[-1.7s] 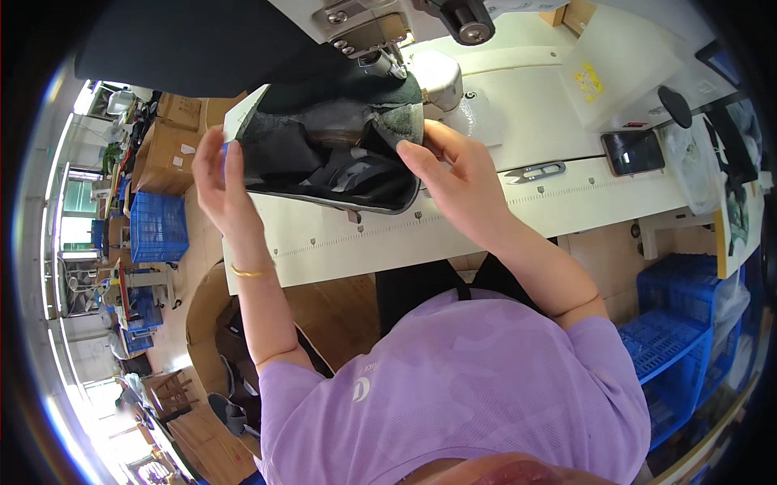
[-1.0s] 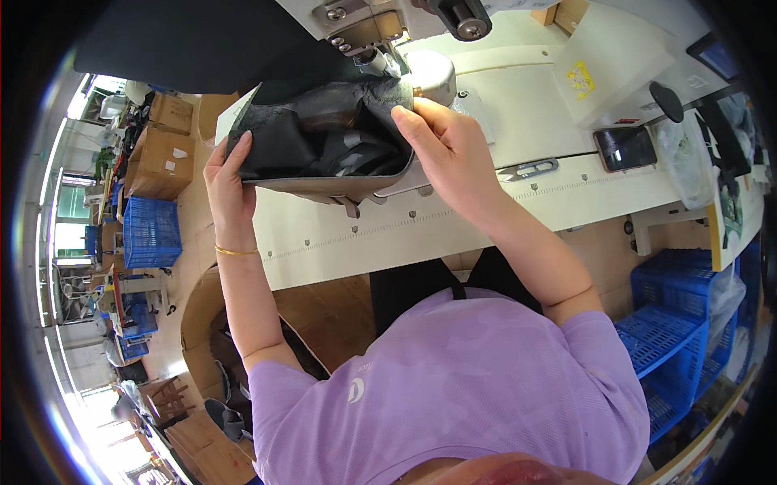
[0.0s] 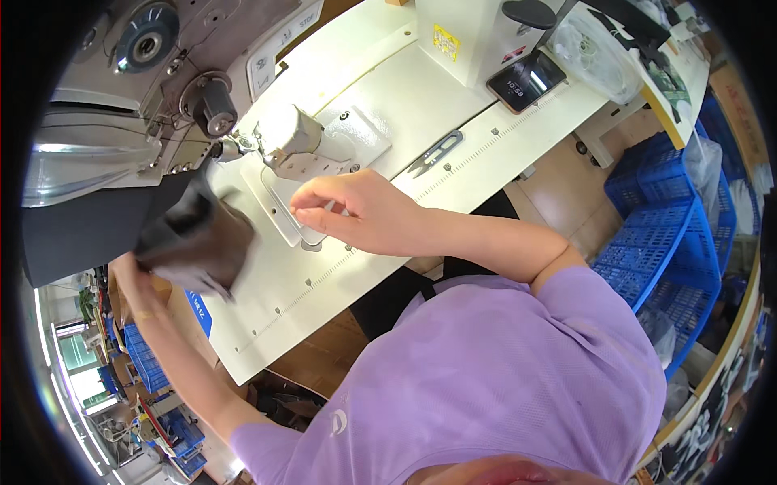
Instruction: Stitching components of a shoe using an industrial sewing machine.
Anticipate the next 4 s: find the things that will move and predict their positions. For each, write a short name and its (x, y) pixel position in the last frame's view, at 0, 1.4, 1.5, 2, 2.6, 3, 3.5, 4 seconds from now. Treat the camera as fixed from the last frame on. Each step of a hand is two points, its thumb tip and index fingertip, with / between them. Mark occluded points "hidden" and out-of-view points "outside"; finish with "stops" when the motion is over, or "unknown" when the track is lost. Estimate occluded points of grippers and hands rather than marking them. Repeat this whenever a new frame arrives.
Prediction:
brown shoe upper with black lining: hidden (378, 376) (362, 396) (257, 336) (257, 251) (234, 230) (238, 222) (237, 215)
left hand: (135, 221)/(138, 213) (376, 402)/(376, 403) (356, 419)/(357, 420) unknown
right hand: (307, 212)/(304, 205) (311, 356)/(311, 354) (308, 362)/(306, 359) (250, 321)/(241, 301) (315, 232)/(310, 228) (293, 192)/(302, 216) (286, 192)/(291, 214) (284, 201)/(283, 220)

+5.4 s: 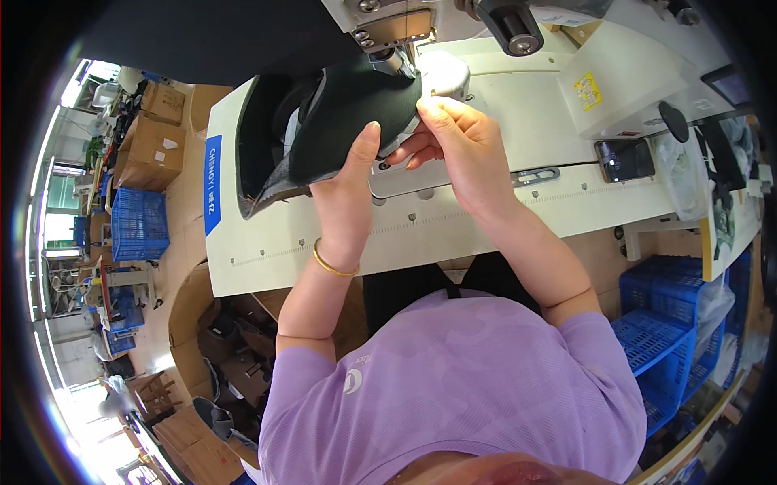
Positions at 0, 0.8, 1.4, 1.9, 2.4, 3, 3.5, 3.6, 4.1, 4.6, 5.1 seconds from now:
brown shoe upper with black lining: (325, 127) (330, 141) (320, 156) (325, 155) (328, 143) (329, 138) (336, 135) (343, 133) (252, 211) (253, 243) (197, 91)
left hand: (372, 129)/(361, 103) (199, 111)/(203, 91) (239, 109)/(245, 96) (227, 144)/(232, 126) (227, 143)/(230, 123) unknown
right hand: (426, 105)/(404, 126) (394, 134)/(372, 139) (413, 123)/(393, 136) (419, 144)/(400, 131) (411, 130)/(395, 133) (420, 125)/(419, 144) (430, 132)/(421, 137) (434, 134)/(420, 127) (396, 164)/(376, 148) (340, 181)/(329, 170) (399, 235)/(388, 239)

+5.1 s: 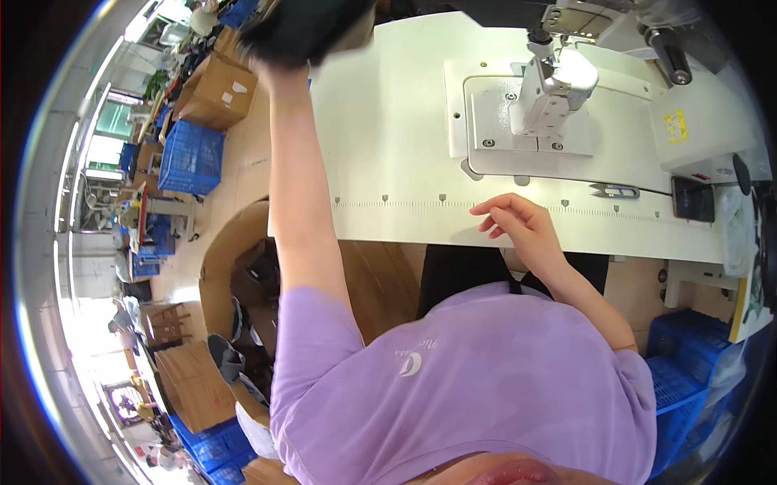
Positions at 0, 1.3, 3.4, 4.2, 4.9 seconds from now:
large open cardboard box of shoe uppers: (255, 303) (318, 333) (287, 377) (297, 364) (284, 377)
left hand: (314, 31)/(312, 33) (393, 339)/(390, 340) (391, 421)/(384, 431) (319, 459)/(315, 450) (334, 400)/(332, 403)
right hand: (496, 211)/(483, 212) (339, 272)/(308, 280) (337, 273)/(335, 269) (369, 408)/(346, 408) (349, 267)/(349, 264)

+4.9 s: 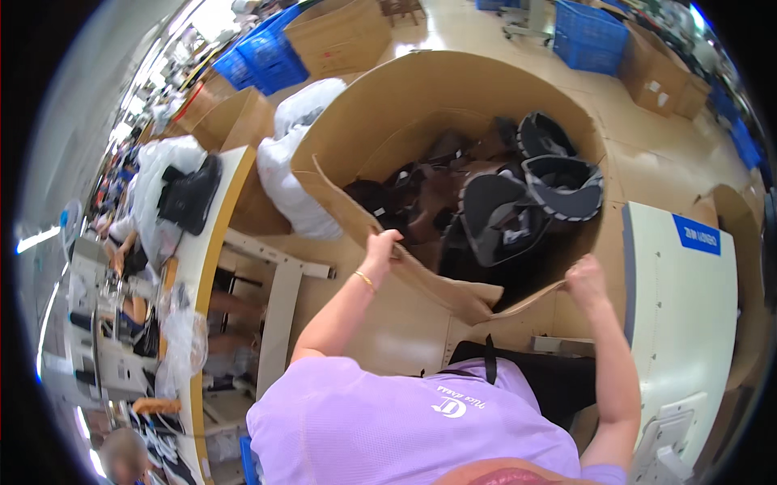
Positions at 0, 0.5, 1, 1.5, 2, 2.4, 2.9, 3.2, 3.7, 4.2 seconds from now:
brown shoe upper with black and gray lining: (546, 137) (546, 137) (546, 137) (601, 273) (728, 309) hidden hidden hidden hidden hidden
large open cardboard box of shoe uppers: (449, 188) (477, 183) (507, 213) (521, 217) (656, 340) stops
left hand: (398, 236)/(384, 226) (337, 176)/(326, 176) (471, 168)/(458, 156) (550, 223)/(546, 216) (643, 233)/(646, 219) (671, 419)/(675, 422) (678, 439)/(685, 445) (691, 436)/(697, 441) (695, 433)/(703, 436) (691, 437)/(692, 446)
right hand: (572, 278)/(575, 278) (497, 317)/(508, 291) (522, 327)/(540, 323) (524, 326)/(527, 325) (631, 369)/(646, 342) (665, 465)/(670, 456) outside outside stops

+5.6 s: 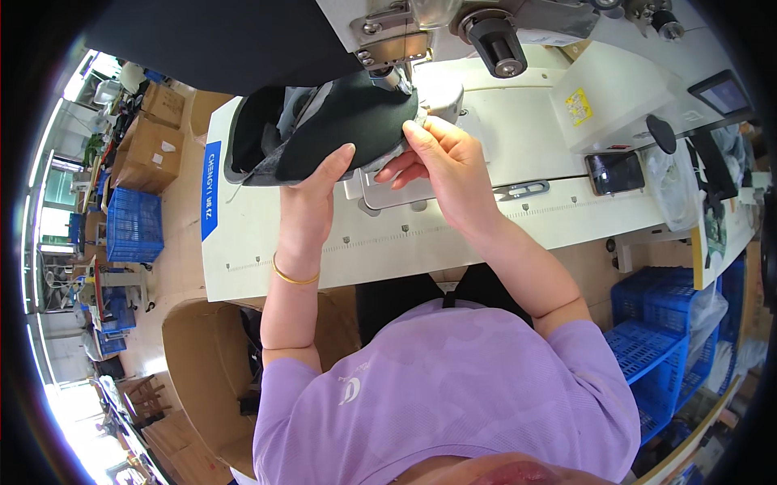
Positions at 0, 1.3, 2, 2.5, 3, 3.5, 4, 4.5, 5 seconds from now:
brown shoe upper with black and gray lining: (322, 131) (320, 162) (318, 164) (311, 159) (311, 155) (311, 153) (311, 128) hidden hidden
brown shoe upper with black and gray lining: (245, 351) (245, 351) (245, 351) (245, 351) (245, 351) (245, 351) (245, 351) (245, 351) (305, 402)
left hand: (348, 148)/(335, 114) (234, 146)/(240, 131) (219, 132)/(228, 116) (207, 144)/(216, 127) (204, 147)/(219, 130) (210, 138)/(222, 124) (227, 75)/(233, 83) (177, 291)/(181, 307) (302, 375)/(299, 362)
right hand: (412, 124)/(392, 142) (389, 169)/(371, 161) (408, 152)/(388, 150) (413, 160)/(393, 150) (433, 119)/(407, 127) (419, 135)/(413, 147) (460, 193)/(444, 189) (425, 234)/(416, 237) (358, 276)/(354, 279)

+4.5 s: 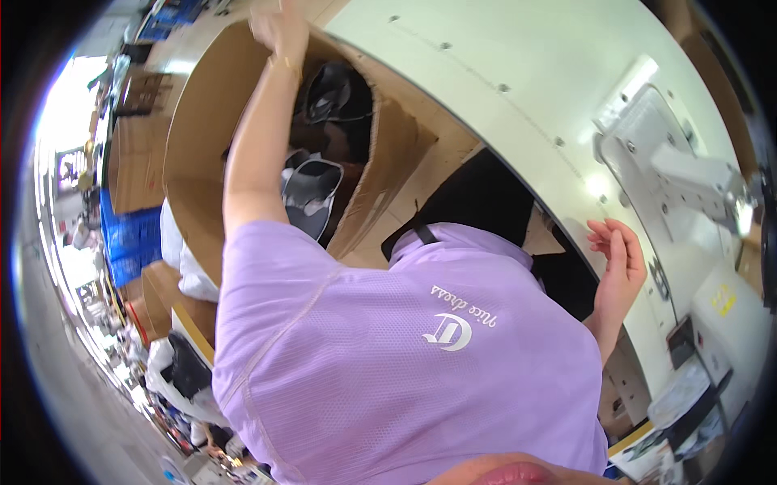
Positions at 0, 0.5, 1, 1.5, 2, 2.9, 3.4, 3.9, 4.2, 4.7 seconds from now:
brown shoe upper with black and gray lining: (311, 194) (292, 203) (349, 65) (727, 210) hidden hidden hidden (753, 202) (752, 188) (750, 175)
left hand: outside/(277, 16) (326, 176)/(336, 162) outside (542, 114)/(570, 131) (641, 133)/(657, 114) (668, 135)/(680, 112) (653, 142)/(674, 115) (672, 129)/(687, 100) (689, 151)/(699, 112) (699, 152)/(705, 127)
right hand: (618, 231)/(607, 220) (548, 188)/(535, 180) (462, 151)/(495, 79) (677, 186)/(671, 177) (690, 226)/(680, 203) (707, 233)/(699, 211) (704, 238)/(691, 220) (718, 217)/(704, 197) (723, 219)/(709, 201) (726, 217)/(715, 197)

